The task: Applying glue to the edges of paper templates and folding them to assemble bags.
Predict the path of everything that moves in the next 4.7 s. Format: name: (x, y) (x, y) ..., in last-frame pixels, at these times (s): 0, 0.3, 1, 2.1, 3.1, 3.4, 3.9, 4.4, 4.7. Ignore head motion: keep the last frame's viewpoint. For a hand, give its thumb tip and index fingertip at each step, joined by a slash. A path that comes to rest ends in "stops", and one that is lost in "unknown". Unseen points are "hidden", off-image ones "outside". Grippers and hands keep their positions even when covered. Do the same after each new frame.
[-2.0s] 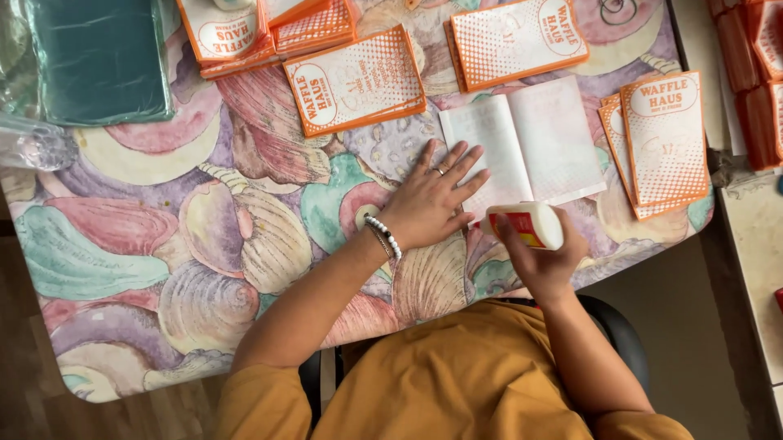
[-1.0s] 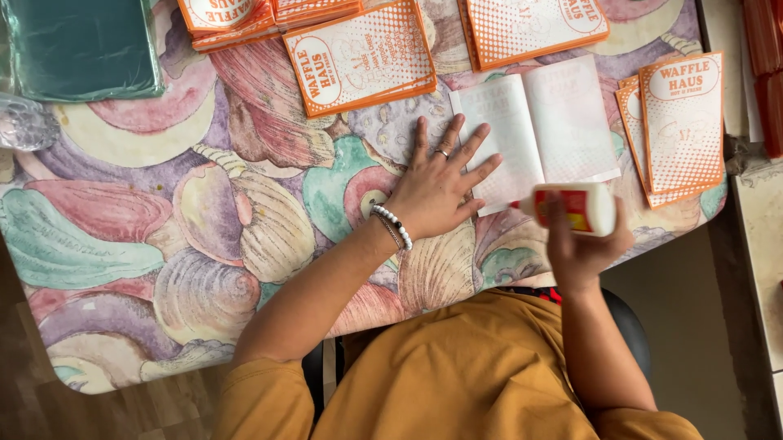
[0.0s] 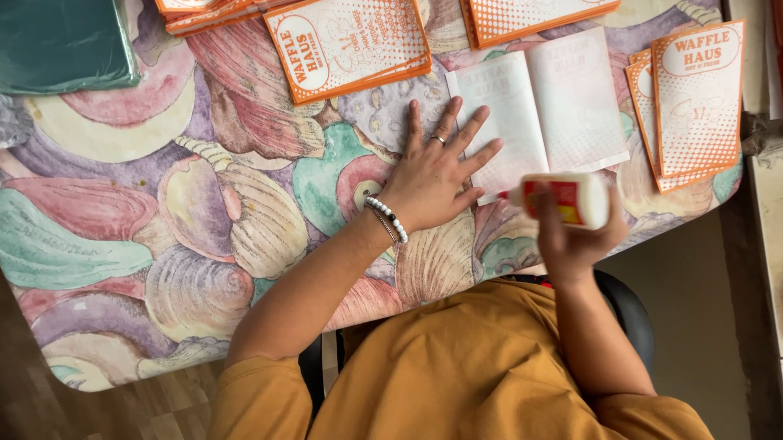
white glue bottle with red label and nozzle: (563, 200) (580, 200) (607, 196) (578, 199) (746, 220) (742, 209) (578, 242) (565, 253) (567, 251)
orange and white Waffle Haus paper bag template: (536, 116) (536, 116) (536, 116) (536, 116) (536, 152) (525, 150) (535, 145) (527, 145) (527, 145)
left hand: (486, 192)/(501, 142) (488, 192)/(502, 141) (486, 192)/(503, 142) (488, 191)/(503, 142) (482, 200)/(508, 166) (516, 220)/(526, 181) (511, 235)/(516, 198) (505, 233)/(510, 196) (504, 233)/(510, 196)
right hand: (542, 181)/(573, 201) (562, 177)/(592, 203) (592, 171)/(622, 187) (563, 177)/(592, 198) (764, 203)/outside (755, 194)/(777, 212) (553, 233)/(585, 221) (542, 242)/(573, 236) (541, 238)/(573, 233)

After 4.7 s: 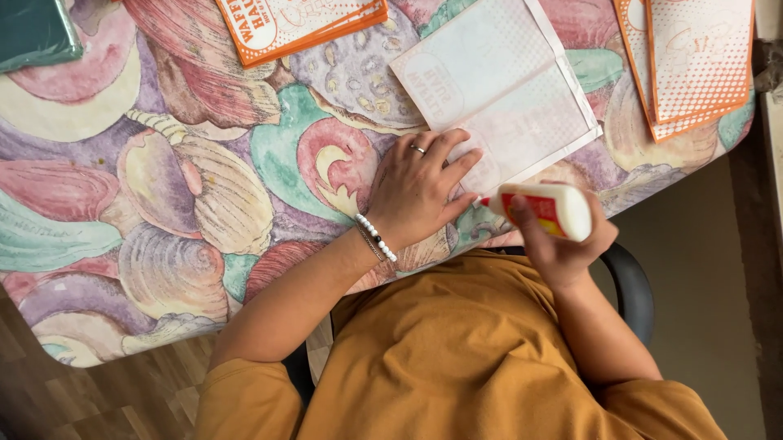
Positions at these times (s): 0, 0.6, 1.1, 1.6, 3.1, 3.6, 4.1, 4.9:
white glue bottle with red label and nozzle: (542, 209) (580, 195) (571, 197) (622, 174) hidden hidden outside outside
orange and white Waffle Haus paper bag template: (495, 94) (495, 94) (495, 94) (495, 94) (509, 94) (552, 96) (582, 143) (577, 176)
left hand: (475, 193)/(479, 152) (474, 192)/(478, 154) (474, 192)/(478, 154) (472, 193)/(478, 153) (458, 118)/(420, 21) (454, 111)/(422, 48) (509, 183)/(506, 153) (541, 225)/(515, 164)
right hand: (514, 196)/(549, 190) (560, 179)/(605, 178) (550, 183)/(594, 176) (606, 155)/(672, 156) unknown

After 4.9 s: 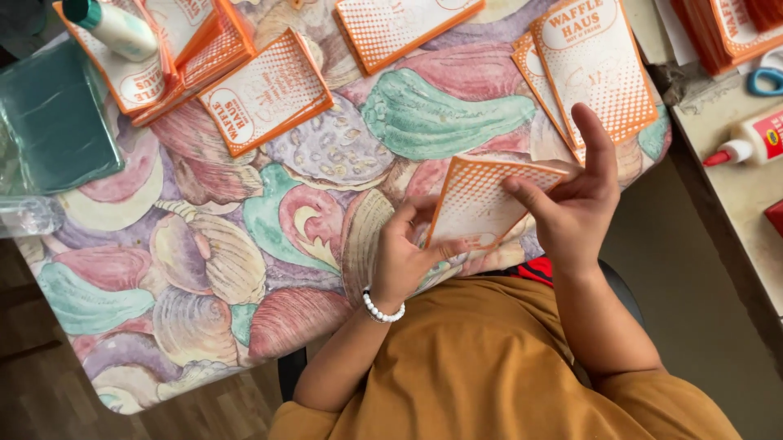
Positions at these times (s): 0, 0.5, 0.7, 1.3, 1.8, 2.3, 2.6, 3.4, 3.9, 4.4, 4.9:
orange and white Waffle Haus paper bag template: (492, 202) (491, 210) (493, 211) (488, 213) (481, 204) (480, 216) (493, 201) (490, 203) (472, 172) (473, 172) (466, 176)
left hand: (470, 247)/(443, 199) (437, 202)/(433, 189) (436, 199)/(432, 192) (419, 202)/(418, 203) (425, 194)/(426, 189) (402, 196)/(399, 185) (406, 200)/(400, 189) (401, 193)/(402, 186) (434, 212)/(426, 166) (428, 208)/(423, 163) (432, 221)/(426, 181)
right hand: (514, 177)/(584, 109) (528, 191)/(625, 125) (532, 186)/(626, 121) (527, 184)/(567, 129) (552, 203)/(600, 99) (534, 204)/(594, 111) (577, 172)/(650, 104) (567, 158)/(642, 98) (490, 133)/(483, 112) (487, 157)/(490, 129) (569, 176)/(576, 145)

